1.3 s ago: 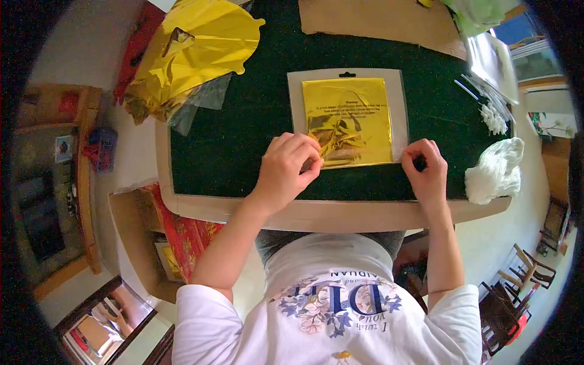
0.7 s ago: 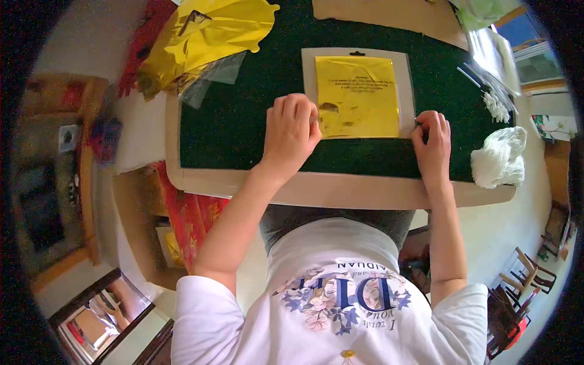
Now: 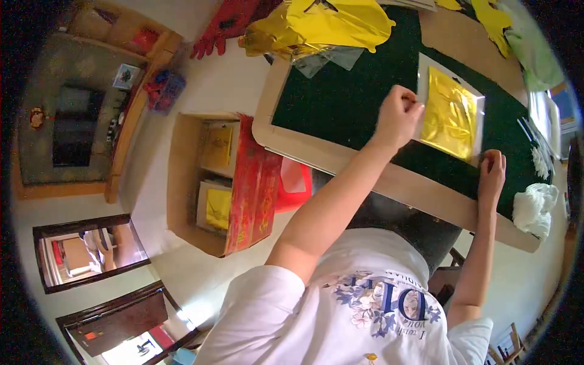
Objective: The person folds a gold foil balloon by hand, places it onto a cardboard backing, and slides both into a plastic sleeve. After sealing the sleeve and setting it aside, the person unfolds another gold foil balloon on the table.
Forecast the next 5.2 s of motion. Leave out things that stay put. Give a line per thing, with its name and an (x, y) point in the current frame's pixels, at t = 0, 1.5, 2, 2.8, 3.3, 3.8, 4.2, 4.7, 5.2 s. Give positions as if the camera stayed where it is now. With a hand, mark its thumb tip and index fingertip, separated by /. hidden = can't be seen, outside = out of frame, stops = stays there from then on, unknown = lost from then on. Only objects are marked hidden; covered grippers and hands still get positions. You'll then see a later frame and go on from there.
gold balloon packaged in plastic sleeve with cardboard backing: (450, 112) (224, 137) stops
gold foil letter A balloon: (328, 20) (328, 20) (325, 17) (288, 14) (144, 58) outside (437, 108) (446, 116) (466, 105)
left hand: (421, 105)/(412, 98) (214, 119)/(205, 111) (349, 49)/(351, 43) outside/(210, 1) (117, 72)/(112, 78) (368, 1)/outside (451, 173)/(464, 173) (440, 183)/(449, 183) (440, 107)/(442, 80)
right hand: (488, 158)/(489, 154) (465, 129)/(465, 116) (378, 49)/(367, 37) (374, 52)/(366, 39) (375, 54)/(366, 39) (430, 43)/(431, 30) (511, 138)/(510, 129) (473, 80)/(480, 56) (511, 101)/(522, 95)

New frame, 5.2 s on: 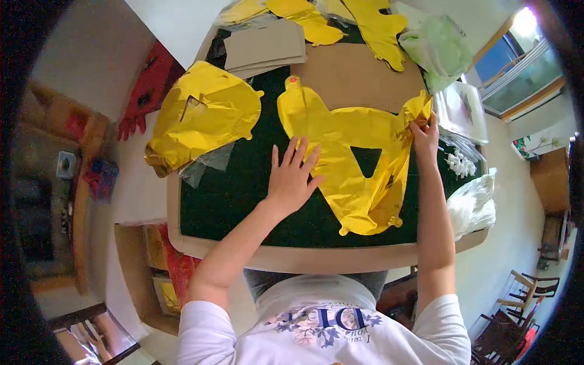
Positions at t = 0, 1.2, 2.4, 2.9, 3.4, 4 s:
gold foil letter A balloon: (351, 155) (354, 125) (303, 138) stops
gold foil letter balloon with rounded lobes: (381, 30) (381, 30) (374, 16) (380, 15) outside (381, 121)
left hand: (318, 175)/(314, 147) (341, 115)/(339, 90) (390, 46)/(384, 46) (391, 3)/(390, 5) outside (351, 196)/(355, 193)
right hand: (409, 122)/(423, 108) (398, 68)/(398, 62) (401, 19)/(404, 25) (385, 57)/(383, 47) (378, 53)/(380, 41) (407, 98)/(392, 95)

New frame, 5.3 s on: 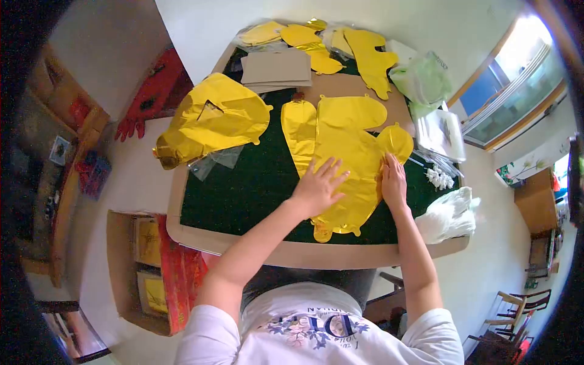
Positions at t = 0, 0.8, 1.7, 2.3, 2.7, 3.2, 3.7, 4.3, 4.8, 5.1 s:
left hand: (341, 196)/(346, 171) (319, 176)/(313, 152) (332, 181)/(332, 157) (352, 198)/(352, 173) (322, 172)/(314, 150) (315, 173)/(308, 151) (335, 215)/(343, 193) (312, 169)/(306, 145) (343, 183)/(345, 160) (343, 178)/(343, 154)
right hand: (384, 167)/(386, 155) (371, 171)/(370, 155) unknown

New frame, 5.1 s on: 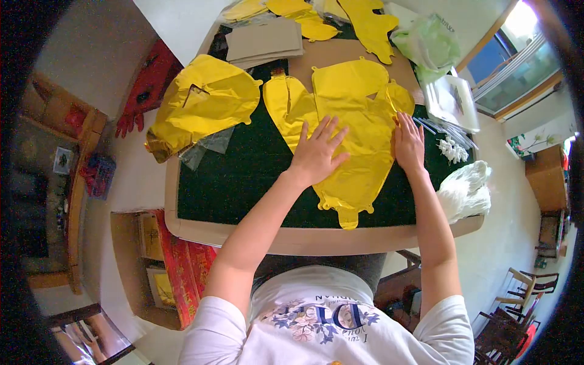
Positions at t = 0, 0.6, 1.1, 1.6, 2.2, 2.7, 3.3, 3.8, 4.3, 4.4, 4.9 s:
long gold foil letter balloon with hanging tabs: (303, 17) (303, 17) (303, 17) (303, 17) (300, 14) (301, 14) (300, 13) (296, 2) outside outside outside
left hand: (345, 154)/(344, 127) (320, 136)/(317, 108) (306, 63)/(312, 54) (329, 37)/(327, 38) (322, 34)/(320, 35) (323, 34)/(321, 34) (321, 31)/(319, 31) outside outside outside unknown
right hand: (398, 128)/(400, 114) (398, 128)/(402, 111) (365, 68)/(363, 51) (349, 40)/(343, 33) (342, 43)/(335, 36) (343, 37)/(338, 33) (336, 36)/(330, 30) (329, 38)/(324, 36) (331, 40)/(323, 36) (332, 41)/(323, 37) (289, 26)/(283, 21)

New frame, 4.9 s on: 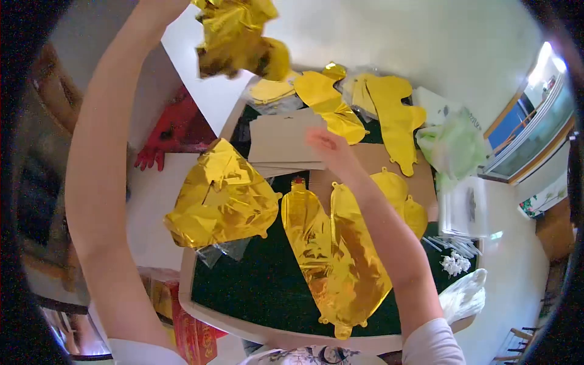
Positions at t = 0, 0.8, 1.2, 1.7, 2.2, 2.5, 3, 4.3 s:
long gold foil letter balloon with hanging tabs: (237, 38) (282, 320) (265, 327) (319, 340) (399, 308) (378, 240) (364, 247) (367, 244)
left hand: outside outside outside/(207, 332) outside/(279, 325) (357, 355)/(365, 347) (353, 301)/(354, 299) (348, 293)/(349, 292) (365, 277)/(364, 250)
right hand: (315, 144)/(309, 132) (302, 266)/(305, 260) (354, 308)/(351, 285) (415, 332)/(413, 302) (471, 274)/(473, 260) (407, 204)/(406, 199) (403, 211)/(404, 205) (391, 266)/(391, 254)

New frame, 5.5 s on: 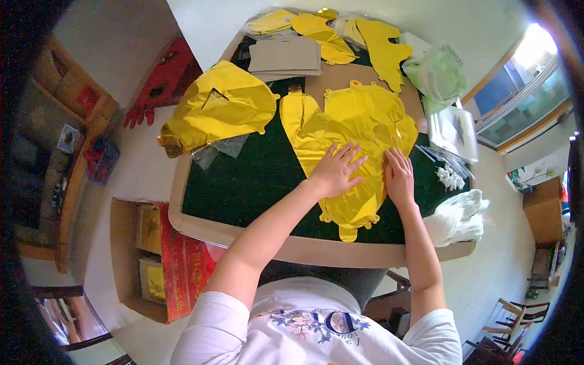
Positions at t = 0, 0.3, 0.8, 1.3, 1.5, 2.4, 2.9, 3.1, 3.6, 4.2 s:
long gold foil letter balloon with hanging tabs: (363, 141) (363, 141) (363, 141) (363, 141) (363, 141) (358, 141) (357, 130) stops
right hand: (389, 166)/(388, 151) (389, 165)/(388, 151) (389, 164)/(388, 151) (388, 164)/(389, 151) (395, 156)/(400, 148) (375, 171)/(370, 157) (376, 173)/(369, 158) (376, 176)/(369, 157) (375, 158)/(371, 142) (403, 109)/(411, 109)

